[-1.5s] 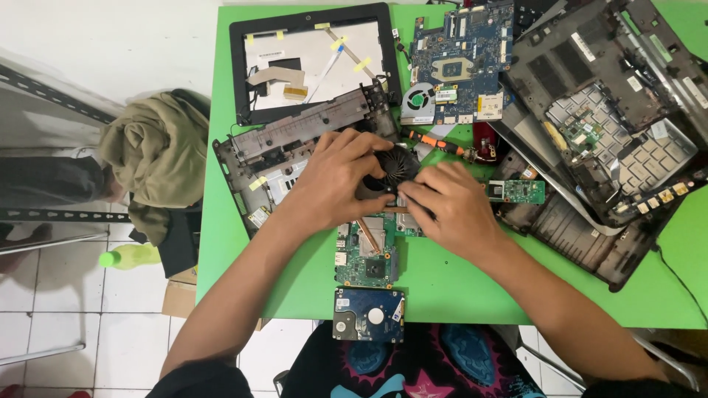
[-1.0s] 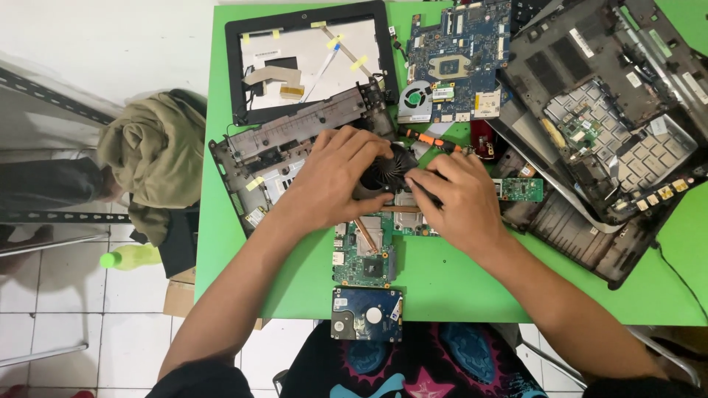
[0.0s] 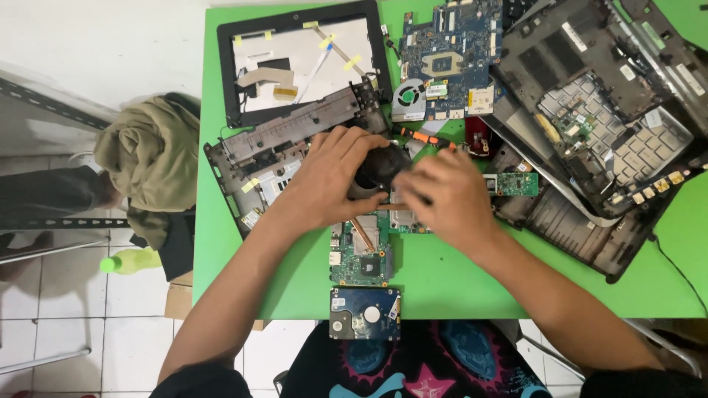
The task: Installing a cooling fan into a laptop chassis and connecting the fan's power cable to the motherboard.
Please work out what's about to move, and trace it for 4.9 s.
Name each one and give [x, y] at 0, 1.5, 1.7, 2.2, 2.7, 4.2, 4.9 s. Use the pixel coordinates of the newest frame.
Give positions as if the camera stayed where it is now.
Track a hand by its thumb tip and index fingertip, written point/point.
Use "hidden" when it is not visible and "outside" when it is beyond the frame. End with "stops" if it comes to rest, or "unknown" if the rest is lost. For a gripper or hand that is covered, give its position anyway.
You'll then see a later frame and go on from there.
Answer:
small black cleaning brush: [418, 193] [430, 186] [425, 185] [417, 189] [411, 187] [411, 181] [405, 191]
left hand: [382, 202]/[385, 148] [382, 201]/[385, 145] [382, 201]/[385, 145] [384, 201]/[385, 145] [383, 201]/[386, 142] [382, 153]/[382, 134] [383, 153]/[382, 133]
right hand: [401, 185]/[402, 182] [411, 168]/[409, 169] [406, 170]/[404, 170] [398, 176]/[396, 173] [393, 176]/[387, 171] [396, 171]/[392, 169] [389, 181]/[387, 177]

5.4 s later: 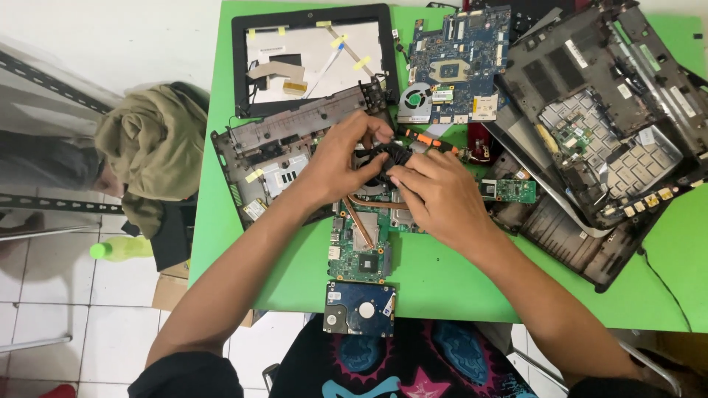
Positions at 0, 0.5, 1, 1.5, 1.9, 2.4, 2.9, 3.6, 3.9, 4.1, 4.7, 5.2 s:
small black cleaning brush: [410, 189] [415, 188] [455, 163] [443, 170] [466, 160] [459, 160] [448, 180] [432, 182] [431, 183] [423, 182] [425, 175] [425, 174]
left hand: [389, 151]/[389, 133] [387, 152]/[389, 133] [386, 153]/[391, 138] [396, 169]/[392, 139] [401, 182]/[400, 139] [397, 178]/[396, 139] [394, 181]/[407, 145] [397, 175]/[405, 134] [398, 174]/[396, 146] [403, 171]/[397, 150] [402, 172]/[399, 152] [399, 174]/[398, 156]
right hand: [398, 176]/[392, 174] [403, 174]/[394, 174] [441, 148]/[437, 147] [425, 157]/[425, 153] [454, 145]/[451, 134] [449, 148]/[446, 136] [436, 161]/[418, 156] [415, 167]/[411, 162] [417, 168]/[412, 163] [411, 167]/[404, 163] [415, 161]/[409, 158] [411, 158]/[405, 158]

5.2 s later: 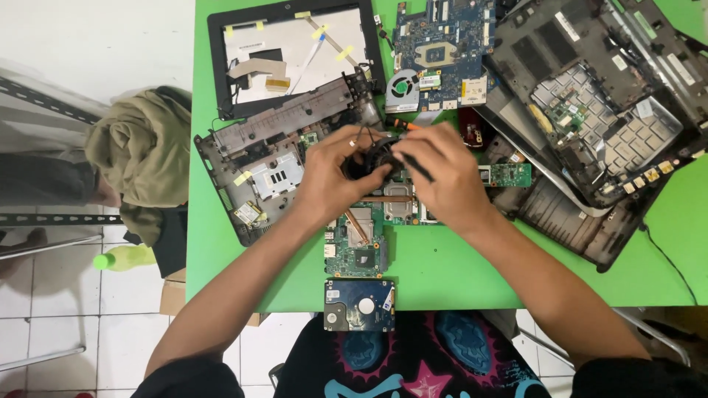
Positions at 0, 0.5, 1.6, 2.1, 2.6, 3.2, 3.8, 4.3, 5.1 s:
black laptop cooling fan: [382, 155] [377, 161] [379, 160] [378, 159] [385, 156] [387, 156] [391, 170] [394, 170] [390, 164]
small black cleaning brush: [415, 166] [409, 172] [413, 166] [414, 165] [422, 156] [437, 154] [457, 175] [455, 168] [439, 183]
left hand: [388, 168]/[385, 149] [391, 170]/[389, 152] [392, 167]/[390, 145] [392, 167]/[387, 145] [390, 167]/[385, 148] [388, 162]/[385, 141] [396, 182]/[386, 159] [396, 185]/[385, 161] [393, 172]/[382, 157]
right hand: [399, 151]/[393, 150] [387, 165]/[396, 137] [394, 159]/[396, 142] [393, 155]/[399, 139] [400, 144]/[408, 133] [414, 144]/[418, 135] [437, 166]/[451, 157] [435, 158]/[450, 135] [419, 173]/[429, 159]

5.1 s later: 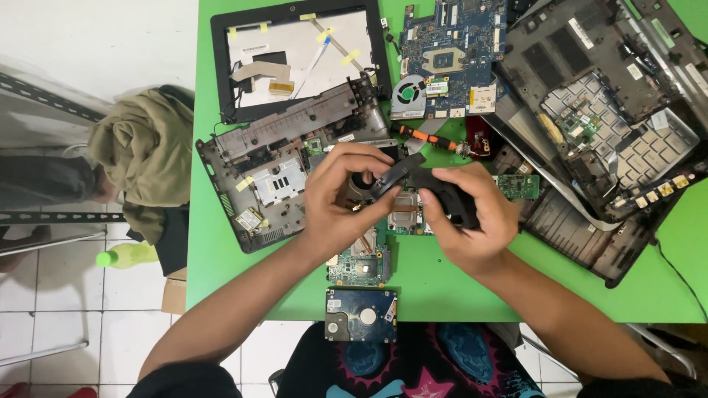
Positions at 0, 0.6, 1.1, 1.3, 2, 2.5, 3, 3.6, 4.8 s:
black laptop cooling fan: [396, 176] [396, 176] [399, 177] [399, 178] [400, 179] [400, 177] [398, 177] [386, 161] [390, 163]
small black cleaning brush: [447, 196] [439, 209] [440, 205] [440, 202] [447, 200] [446, 199] [444, 202] [448, 191] [443, 184]
left hand: [399, 184]/[388, 169] [398, 183]/[389, 167] [401, 187]/[392, 170] [402, 188]/[393, 170] [404, 188]/[395, 168] [402, 185]/[393, 167] [402, 186]/[394, 167] [387, 169]/[374, 154] [392, 174]/[377, 157]
right hand: [426, 185]/[436, 171] [417, 194]/[421, 184] [420, 188]/[421, 179] [418, 185]/[417, 178] [427, 180]/[424, 179] [425, 180]/[423, 177] [417, 184]/[417, 183] [425, 174]/[424, 168] [425, 167]/[423, 158]

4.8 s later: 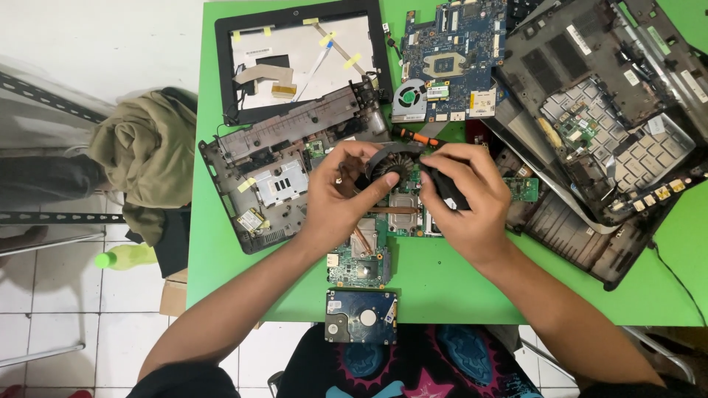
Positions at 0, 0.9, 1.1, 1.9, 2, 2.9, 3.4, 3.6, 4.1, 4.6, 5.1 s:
black laptop cooling fan: [392, 165] [390, 165] [390, 165] [385, 159] [385, 159] [391, 163] [389, 161] [390, 162] [390, 163] [391, 163] [374, 146]
small black cleaning brush: [444, 186] [435, 190] [430, 195] [423, 198] [423, 198] [445, 189] [441, 190] [436, 190] [428, 197] [425, 200] [438, 198]
left hand: [394, 175]/[379, 159] [393, 174]/[379, 156] [393, 173]/[378, 155] [385, 166]/[373, 151] [382, 166]/[372, 151] [389, 167]/[382, 153] [387, 167]/[381, 152] [388, 166]/[382, 150] [390, 168]/[383, 152] [388, 169]/[381, 153] [371, 151]/[359, 137]
right hand: [427, 169]/[424, 159] [427, 172]/[417, 168] [422, 177]/[411, 173] [416, 176]/[403, 172] [411, 178]/[400, 173] [425, 174]/[418, 168] [424, 173]/[420, 170] [420, 173]/[412, 171] [415, 175]/[408, 178] [409, 180]/[401, 179] [419, 181]/[414, 179]

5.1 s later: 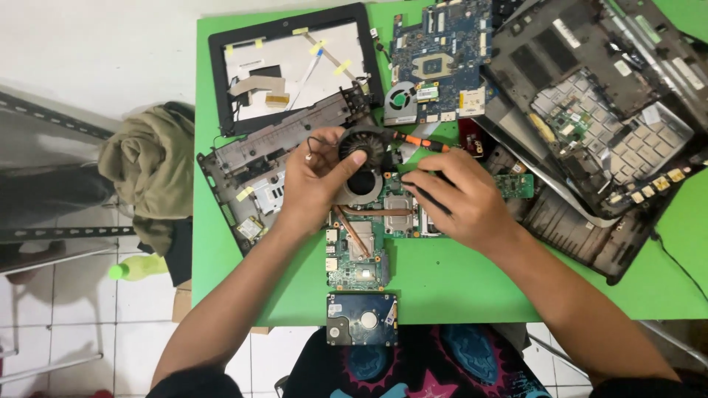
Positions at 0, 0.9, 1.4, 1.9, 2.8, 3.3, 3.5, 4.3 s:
black laptop cooling fan: [364, 148] [379, 163] [379, 160] [373, 153] [381, 163] [376, 157] [376, 157] [382, 162]
small black cleaning brush: [429, 197] [424, 197] [415, 200] [423, 200] [430, 194] [422, 197] stops
left hand: [361, 154]/[349, 140] [378, 169]/[370, 151] [375, 164]/[371, 151] [370, 160]/[363, 144] [378, 168]/[372, 154] [371, 162]/[367, 150] [372, 163]/[368, 148] [378, 164]/[377, 151]
right hand: [409, 181]/[404, 179] [402, 180]/[397, 177] [394, 181]/[391, 177] [401, 185]/[396, 183] [407, 178]/[408, 173] [400, 178]/[397, 171] stops

